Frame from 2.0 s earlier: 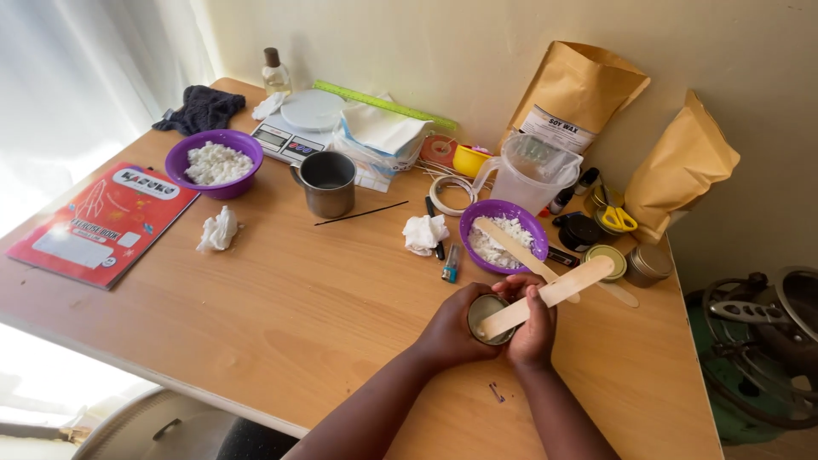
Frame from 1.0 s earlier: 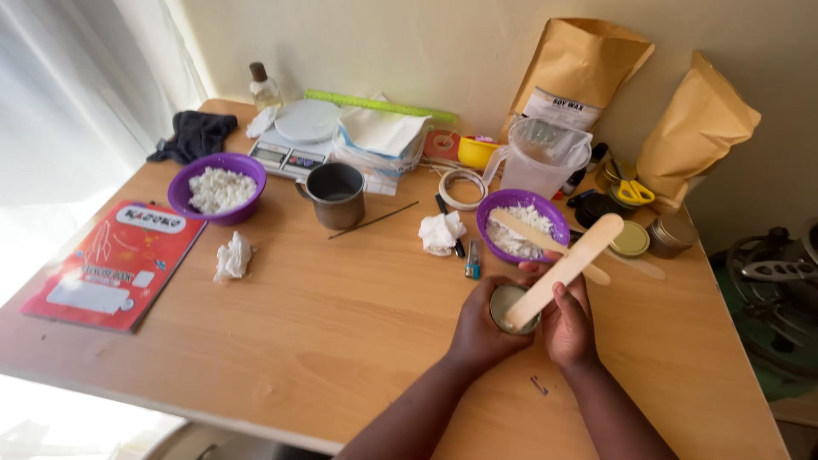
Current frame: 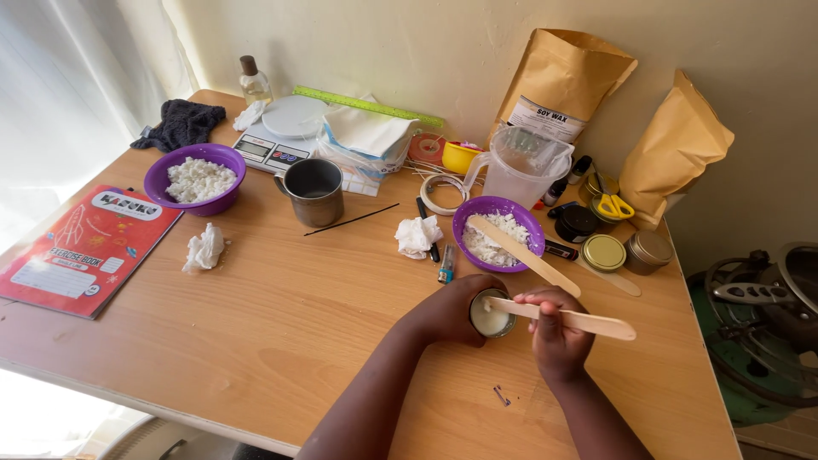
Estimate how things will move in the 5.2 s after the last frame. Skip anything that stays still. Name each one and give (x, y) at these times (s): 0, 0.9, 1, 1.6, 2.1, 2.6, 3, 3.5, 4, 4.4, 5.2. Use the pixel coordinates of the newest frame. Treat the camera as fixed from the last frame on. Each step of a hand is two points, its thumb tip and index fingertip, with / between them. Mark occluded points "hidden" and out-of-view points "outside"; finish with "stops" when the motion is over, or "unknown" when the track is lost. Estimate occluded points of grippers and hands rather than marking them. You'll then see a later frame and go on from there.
small round metal candle tin: (492, 313) (488, 303) (488, 303) (485, 304) (479, 304) (472, 300) stops
flat wooden craft stick: (561, 317) (549, 316) (549, 315) (549, 314) (536, 331) (515, 342) (525, 342) (503, 344) (517, 341) (500, 357) (522, 338)
left hand: (477, 340)/(506, 292) (483, 325)/(504, 281) (483, 323)/(503, 282) (483, 326)/(501, 281) (478, 323)/(495, 287) (482, 312)/(489, 284) (481, 316)/(489, 284) (463, 316)/(491, 275) stops
right hand: (547, 304)/(528, 303) (523, 300)/(505, 306) (525, 300)/(505, 307) (522, 294)/(506, 296) (527, 313)/(514, 303) (482, 315)/(484, 304) (496, 316)/(493, 305) (473, 315)/(479, 319) (490, 312)/(492, 314) (474, 324)/(482, 337) (480, 316)/(483, 327)

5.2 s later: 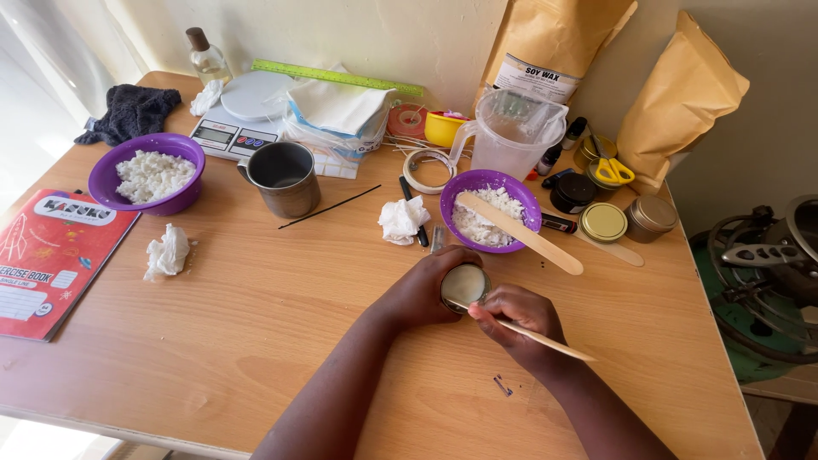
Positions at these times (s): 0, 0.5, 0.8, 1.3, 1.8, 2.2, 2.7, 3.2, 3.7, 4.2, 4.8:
flat wooden craft stick: (521, 331) (545, 309) (543, 302) (545, 292) (548, 294) (541, 296) (537, 298) (501, 340) (502, 340) (512, 344) (504, 334)
left hand: (460, 309)/(485, 263) (458, 308)/(487, 266) (462, 309)/(488, 270) (459, 310)/(487, 268) (460, 309)/(488, 270) (458, 310)/(488, 269) (459, 309)/(484, 268) (468, 309)/(480, 268) (474, 303)/(479, 264) (479, 306)/(483, 269) (471, 299)/(477, 260)
right hand: (474, 311)/(478, 321) (564, 307)/(524, 305) (572, 287)/(526, 306) (578, 266)/(535, 294) (585, 271)/(538, 294) (574, 268)/(533, 295) (571, 275)/(527, 296) (495, 359)/(485, 337) (465, 323)/(463, 323) (476, 323)/(473, 322) (476, 304)/(473, 314)

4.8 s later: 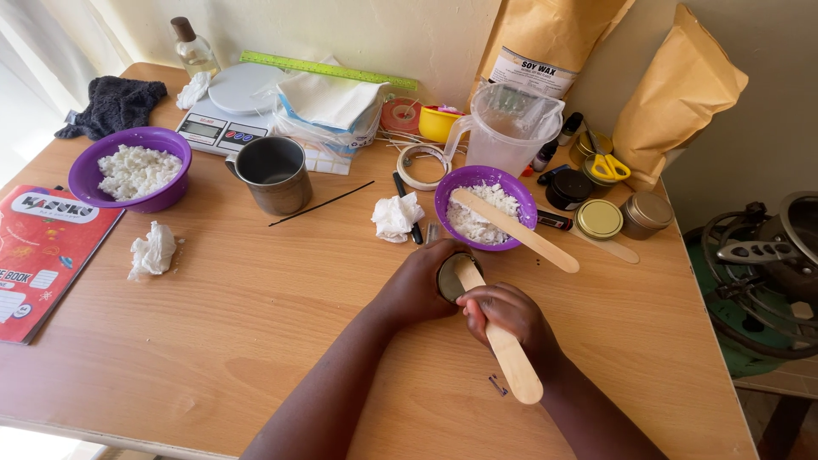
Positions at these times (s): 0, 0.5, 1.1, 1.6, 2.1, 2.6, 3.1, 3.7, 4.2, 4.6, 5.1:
flat wooden craft stick: (500, 332) (533, 309) (494, 343) (525, 308) (538, 309) (499, 351) (513, 318) (544, 302) (536, 306) (526, 314) (537, 300)
left hand: (467, 296)/(473, 257) (461, 297)/(474, 250) (464, 306)/(480, 257) (465, 298)/(473, 254) (458, 300)/(474, 253) (463, 302)/(476, 262) (466, 295)/(473, 259) (465, 299)/(474, 258) (452, 303)/(483, 261) stops
right hand: (472, 302)/(468, 312) (507, 277)/(487, 303) (457, 313)/(463, 327) (496, 276)/(483, 304) (510, 281)/(490, 307) (462, 329)/(466, 337) (482, 282)/(474, 305) (518, 274)/(495, 305) (509, 275)/(495, 303) (495, 285)/(484, 316) (509, 270)/(494, 298)

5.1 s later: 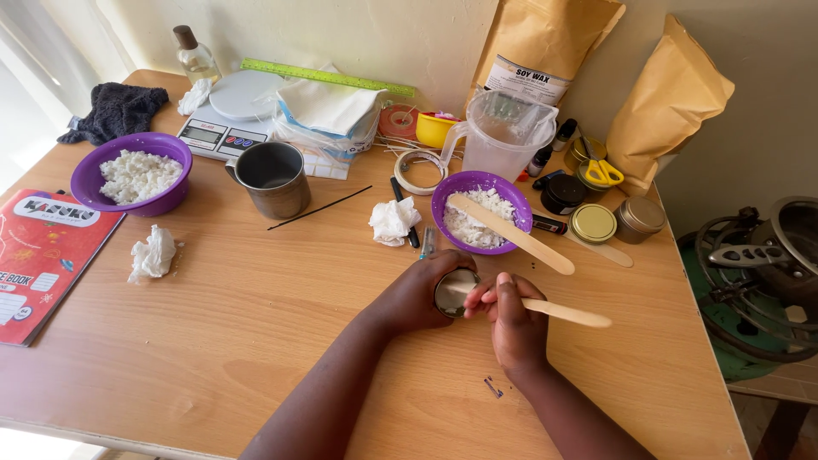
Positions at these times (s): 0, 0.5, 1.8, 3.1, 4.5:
small round metal candle tin: (456, 293) (456, 294) (448, 282) (454, 310) (454, 310)
flat wooden craft stick: (529, 304) (513, 315) (507, 333) (466, 286) (411, 233)
flat wooden craft stick: (511, 234) (511, 234) (511, 234) (511, 234) (480, 238)
left hand: (449, 310)/(478, 267) (450, 312)/(481, 269) (460, 303)/(461, 262) (475, 282)/(480, 259) (402, 225)/(406, 234)
right hand: (502, 275)/(488, 303) (478, 287)/(475, 320) (464, 322)/(453, 308) (464, 274)/(483, 241) (511, 277)/(507, 259)

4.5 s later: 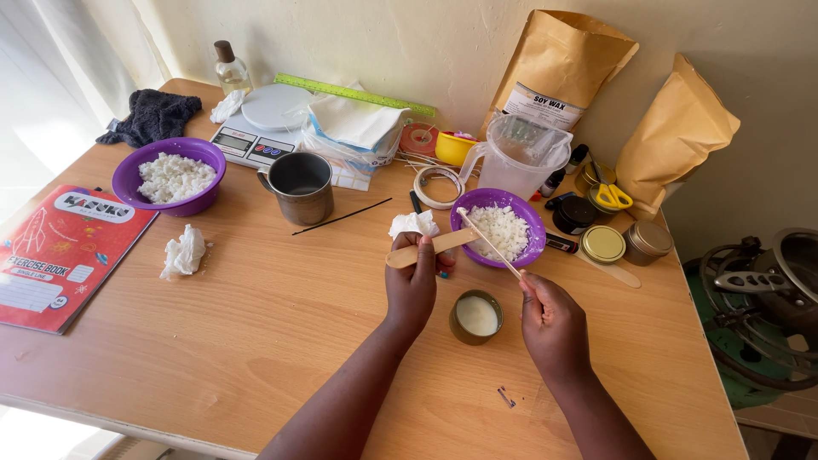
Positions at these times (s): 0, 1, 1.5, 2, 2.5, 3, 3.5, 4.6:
flat wooden craft stick: (433, 245) (441, 245) (436, 248) (448, 252) (460, 260) (451, 258) (452, 255) (449, 250)
flat wooden craft stick: (497, 253) (515, 247) (495, 256) (526, 265) (522, 260) (515, 265) (519, 269) (541, 275)
left hand: (425, 237)/(428, 246) (426, 240)/(430, 251) (437, 240)/(439, 251) (463, 258)/(444, 261) (476, 261)/(460, 268) (459, 249)/(458, 258) stops
right hand: (527, 291)/(523, 274) (539, 279)/(536, 268) (519, 295)/(513, 287) (530, 281)/(540, 265) (529, 274)/(540, 258) (520, 280)/(517, 274) (527, 282)/(522, 277) (557, 287)/(548, 288)

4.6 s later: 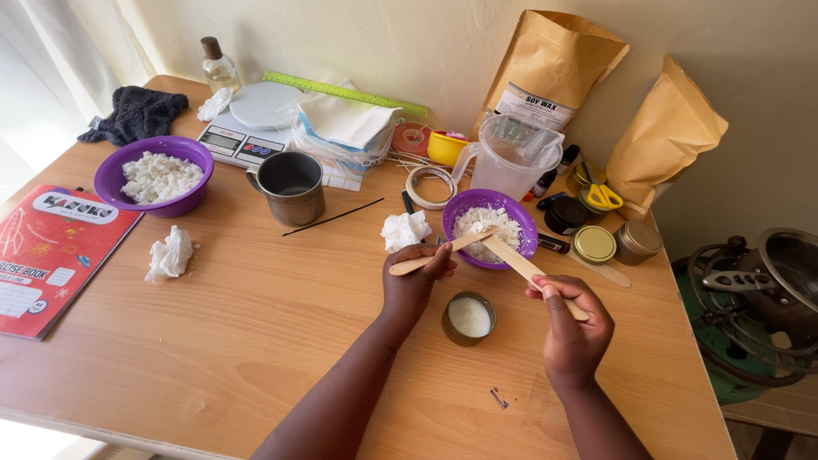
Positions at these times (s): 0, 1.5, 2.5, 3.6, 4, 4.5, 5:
flat wooden craft stick: (442, 250) (421, 238) (441, 247) (436, 246) stops
flat wooden craft stick: (534, 275) (533, 254) (541, 274) (538, 264) (541, 271) (548, 272) (537, 267)
left hand: (450, 247)/(446, 258) (419, 234)/(420, 237) (438, 239)/(435, 246) (433, 240)/(436, 241) stops
right hand: (550, 287)/(541, 288) (545, 285)/(540, 266) (560, 288)/(561, 285) (565, 281)/(561, 275) (561, 275)/(552, 271) (568, 277)/(560, 273) (571, 288)/(563, 281)

